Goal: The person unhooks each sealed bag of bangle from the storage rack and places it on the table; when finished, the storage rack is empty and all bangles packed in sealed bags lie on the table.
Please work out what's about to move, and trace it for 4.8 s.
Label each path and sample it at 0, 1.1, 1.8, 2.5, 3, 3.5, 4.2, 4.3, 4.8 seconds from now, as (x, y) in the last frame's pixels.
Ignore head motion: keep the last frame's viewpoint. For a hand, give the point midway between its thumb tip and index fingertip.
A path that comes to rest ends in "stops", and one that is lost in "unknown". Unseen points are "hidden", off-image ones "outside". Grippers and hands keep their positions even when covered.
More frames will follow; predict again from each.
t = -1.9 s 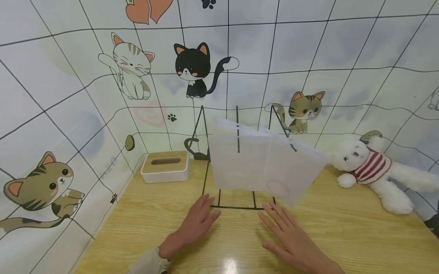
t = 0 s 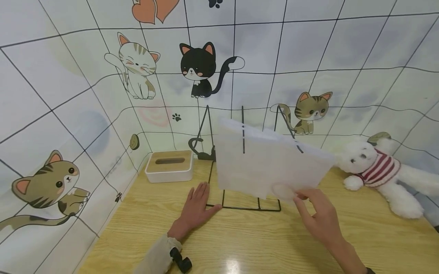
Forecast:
translucent sealed bag with pink bangle: (299, 169) (292, 170) (291, 170) (291, 170) (291, 172) (290, 171) (293, 177) (293, 177) (296, 181)
right hand: (297, 196) (327, 163) (319, 163) (321, 163) (324, 162) (325, 165) (319, 163) (320, 162) (325, 165)

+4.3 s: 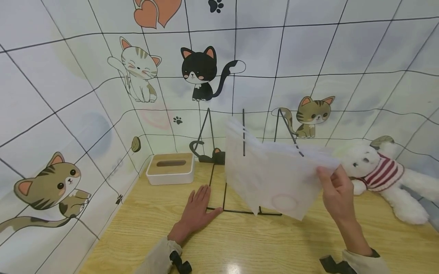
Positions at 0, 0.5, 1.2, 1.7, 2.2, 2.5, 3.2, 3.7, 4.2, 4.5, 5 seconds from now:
translucent sealed bag with pink bangle: (294, 181) (297, 185) (297, 189) (298, 190) (298, 191) (299, 192) (300, 196) (316, 215) (341, 227) (349, 228) (350, 227)
right hand: (321, 166) (326, 169) (330, 173) (331, 177) (333, 176) (336, 177) (339, 179) (353, 190) (383, 203) (390, 209) (390, 207)

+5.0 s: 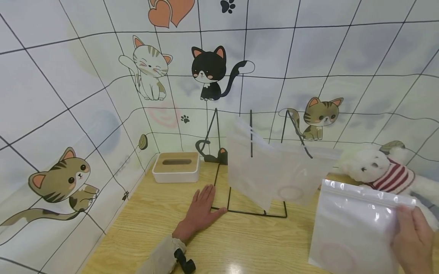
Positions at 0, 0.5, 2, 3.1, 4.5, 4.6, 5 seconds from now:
translucent sealed bag with pink bangle: (359, 230) (356, 230) (337, 235) (329, 231) stops
right hand: (401, 210) (403, 214) (356, 202) (346, 208) (346, 205) (346, 205) (345, 199)

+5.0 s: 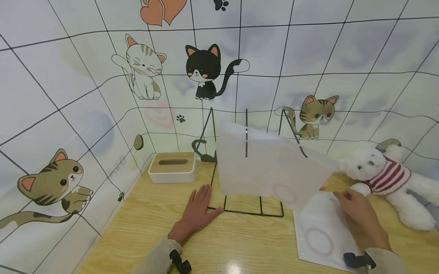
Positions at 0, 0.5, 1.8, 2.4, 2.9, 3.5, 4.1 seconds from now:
right hand: (342, 198) (341, 185) (345, 179) (330, 180) (326, 177) (331, 177) (327, 173)

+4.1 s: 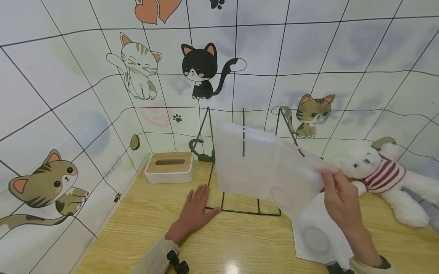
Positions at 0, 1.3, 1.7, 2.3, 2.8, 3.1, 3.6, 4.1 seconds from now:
translucent sealed bag with pink bangle: (298, 179) (299, 186) (300, 187) (303, 191) (308, 196) (314, 200) (318, 205) (332, 222)
right hand: (323, 172) (330, 174) (332, 175) (336, 175) (346, 178) (351, 179) (355, 177) (372, 187)

